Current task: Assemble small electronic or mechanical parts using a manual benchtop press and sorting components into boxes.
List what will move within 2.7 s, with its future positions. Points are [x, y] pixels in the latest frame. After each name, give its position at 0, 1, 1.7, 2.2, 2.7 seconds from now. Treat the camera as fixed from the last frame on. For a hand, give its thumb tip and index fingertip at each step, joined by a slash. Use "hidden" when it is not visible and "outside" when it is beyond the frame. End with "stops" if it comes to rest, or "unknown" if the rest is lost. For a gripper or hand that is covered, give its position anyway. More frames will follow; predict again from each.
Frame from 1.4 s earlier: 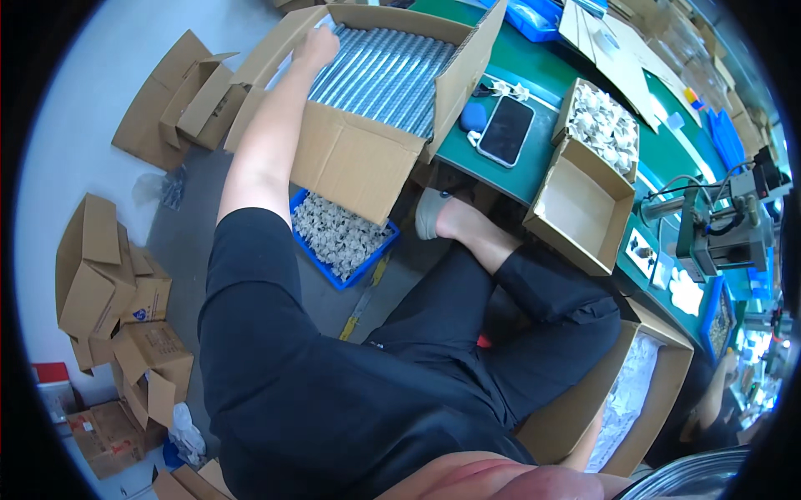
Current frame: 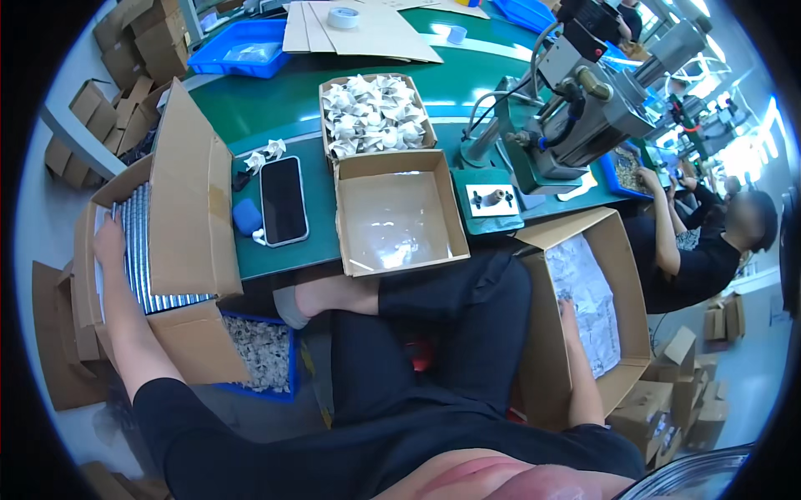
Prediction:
shiny metal tubes (small bunch): hidden hidden [126, 231] [112, 245] [92, 268]
left hand: [115, 214]/[109, 219] [107, 203]/[106, 213] [125, 202]/[121, 225] [163, 169]/[174, 160] [78, 220]/[97, 214]
right hand: [546, 314]/[559, 299] [563, 290]/[560, 282] [526, 295]/[532, 280] [533, 313]/[552, 293] [565, 291]/[568, 284]

